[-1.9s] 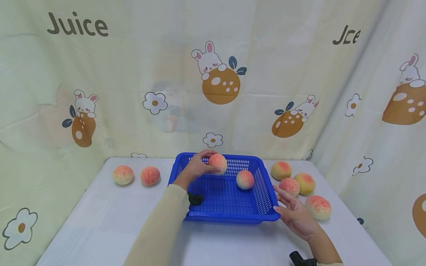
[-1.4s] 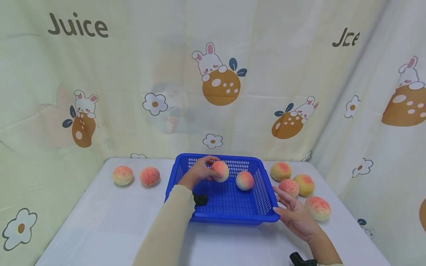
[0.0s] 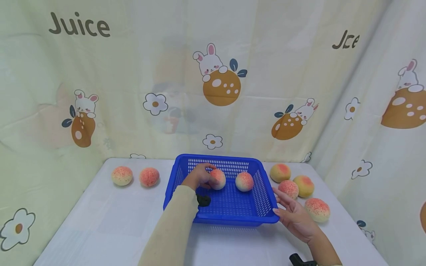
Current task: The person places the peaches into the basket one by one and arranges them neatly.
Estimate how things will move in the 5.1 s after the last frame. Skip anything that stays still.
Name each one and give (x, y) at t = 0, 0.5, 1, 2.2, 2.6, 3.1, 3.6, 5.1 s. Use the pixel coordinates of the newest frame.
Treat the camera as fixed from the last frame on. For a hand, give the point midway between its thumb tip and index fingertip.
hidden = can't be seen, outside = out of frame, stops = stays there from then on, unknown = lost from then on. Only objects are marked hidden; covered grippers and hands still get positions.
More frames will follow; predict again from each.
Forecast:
left hand: (224, 175) (224, 175) (221, 172) (210, 165) (193, 168) (169, 170) (155, 172) (156, 171)

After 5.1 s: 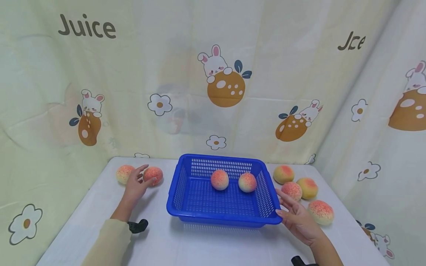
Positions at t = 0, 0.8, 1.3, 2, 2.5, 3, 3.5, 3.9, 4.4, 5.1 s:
mostly pink peach: (153, 176) (153, 176) (153, 176) (153, 176) (154, 175) (156, 176) (158, 175) (161, 172) (166, 166) (177, 162)
left hand: (160, 170) (162, 170) (163, 169) (163, 170) (164, 170) (166, 170) (169, 168) (171, 165) (176, 160) (187, 155)

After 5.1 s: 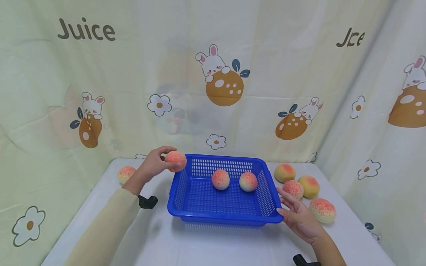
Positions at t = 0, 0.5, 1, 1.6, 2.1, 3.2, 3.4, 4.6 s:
mostly pink peach: (176, 161) (184, 160) (189, 161) (192, 164) (195, 166) (195, 169) stops
left hand: (187, 155) (195, 156) (199, 157) (203, 161) (206, 163) (206, 168) stops

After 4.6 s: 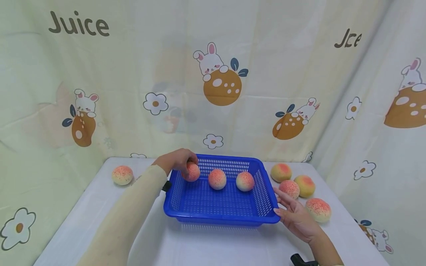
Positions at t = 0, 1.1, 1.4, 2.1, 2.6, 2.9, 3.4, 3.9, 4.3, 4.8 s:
left hand: (202, 169) (199, 165) (195, 164) (181, 166) (168, 173) (156, 172) (137, 169) (129, 169) stops

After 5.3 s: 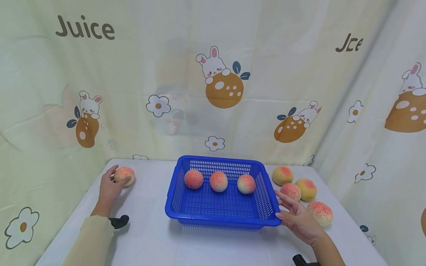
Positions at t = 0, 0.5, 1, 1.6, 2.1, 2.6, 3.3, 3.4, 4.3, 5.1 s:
speckled pink and cream peach: (124, 176) (125, 176) (125, 177) (127, 178) (131, 181) (136, 184) (141, 186) (141, 185) (154, 184) (167, 180)
left hand: (133, 169) (134, 171) (134, 172) (135, 173) (139, 176) (144, 178) (150, 180) (149, 180) (160, 179) (173, 175)

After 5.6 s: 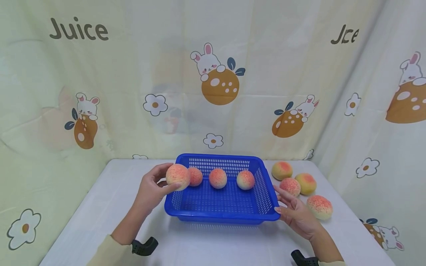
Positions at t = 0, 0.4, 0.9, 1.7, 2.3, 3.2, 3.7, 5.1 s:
speckled pink and cream peach: (178, 177) (192, 176) (207, 177) (228, 181) (243, 183) (249, 188) (250, 191) (249, 197)
left hand: (185, 172) (199, 171) (214, 172) (235, 176) (248, 178) (255, 183) (255, 186) (254, 189)

